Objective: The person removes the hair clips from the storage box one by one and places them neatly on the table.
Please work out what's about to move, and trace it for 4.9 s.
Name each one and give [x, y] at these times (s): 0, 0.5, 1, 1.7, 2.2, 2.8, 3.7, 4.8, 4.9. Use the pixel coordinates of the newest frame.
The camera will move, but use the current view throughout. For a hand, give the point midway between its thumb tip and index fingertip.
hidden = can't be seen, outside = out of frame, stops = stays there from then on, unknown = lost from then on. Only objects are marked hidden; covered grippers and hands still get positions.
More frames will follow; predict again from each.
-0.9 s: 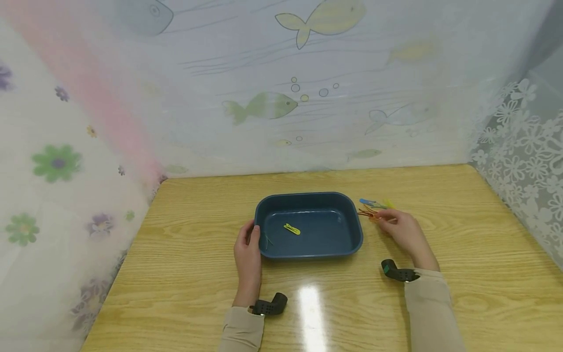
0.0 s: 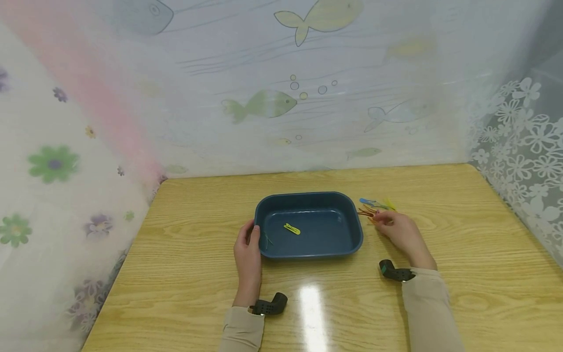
right hand: [373, 221] [373, 216] [377, 214] [363, 210] [351, 213] [336, 215] [306, 216] [292, 229] [290, 230]

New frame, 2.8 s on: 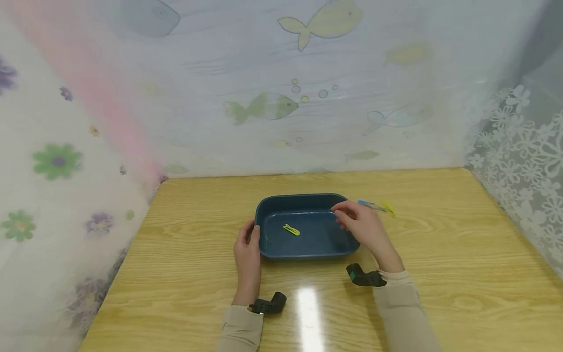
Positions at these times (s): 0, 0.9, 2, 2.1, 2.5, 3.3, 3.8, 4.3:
yellow hair clip: [291, 230] [291, 230] [291, 230] [291, 230] [289, 229] [291, 227] [296, 223] [304, 220]
right hand: [330, 212] [302, 211] [289, 224] [288, 225] [288, 229] [294, 227] [299, 223] [306, 219]

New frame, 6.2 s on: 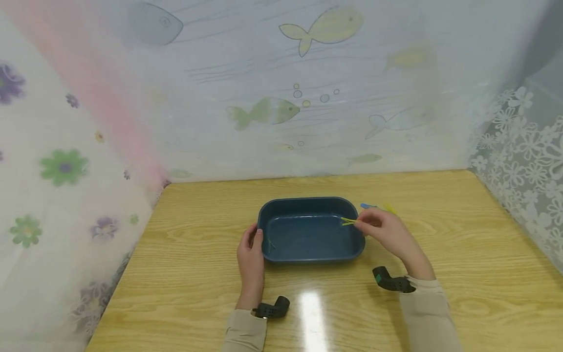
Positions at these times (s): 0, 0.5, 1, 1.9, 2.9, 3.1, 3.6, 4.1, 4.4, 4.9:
yellow hair clip: [350, 222] [362, 214] [381, 212] [396, 220] stops
right hand: [354, 223] [365, 213] [383, 213] [398, 221] [396, 223] [396, 223] [399, 219] [393, 214] [387, 212] [368, 211]

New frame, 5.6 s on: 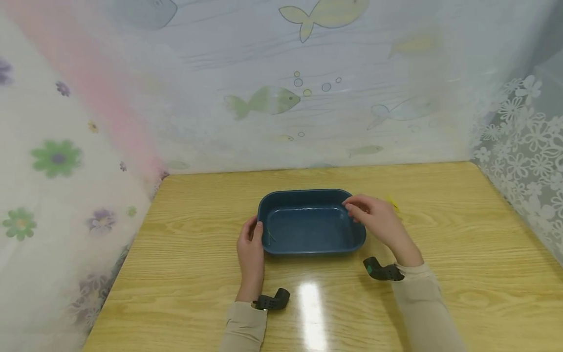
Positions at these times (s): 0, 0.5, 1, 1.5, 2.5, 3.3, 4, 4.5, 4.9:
green hair clip: [272, 237] [272, 237] [272, 237] [272, 237] [272, 234] [288, 223] [303, 219] [309, 219] [319, 219]
right hand: [343, 207] [319, 210] [301, 215] [285, 226] [270, 233] [290, 224] [304, 219] [312, 218] [323, 220]

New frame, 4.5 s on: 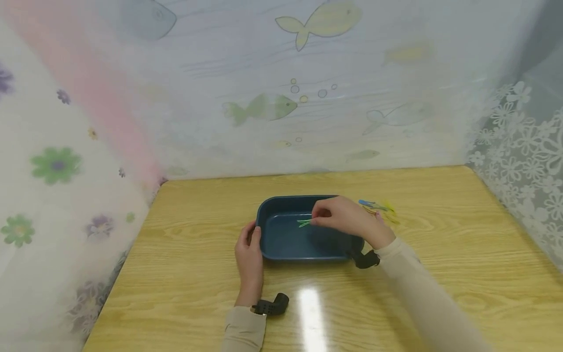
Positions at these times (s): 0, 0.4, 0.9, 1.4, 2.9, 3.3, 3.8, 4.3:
green hair clip: [306, 223] [316, 222] [336, 216] [342, 211] [387, 214] [391, 220] [394, 224] hidden
right hand: [309, 222] [321, 224] [340, 220] [346, 216] [389, 216] [392, 219] [397, 223] unknown

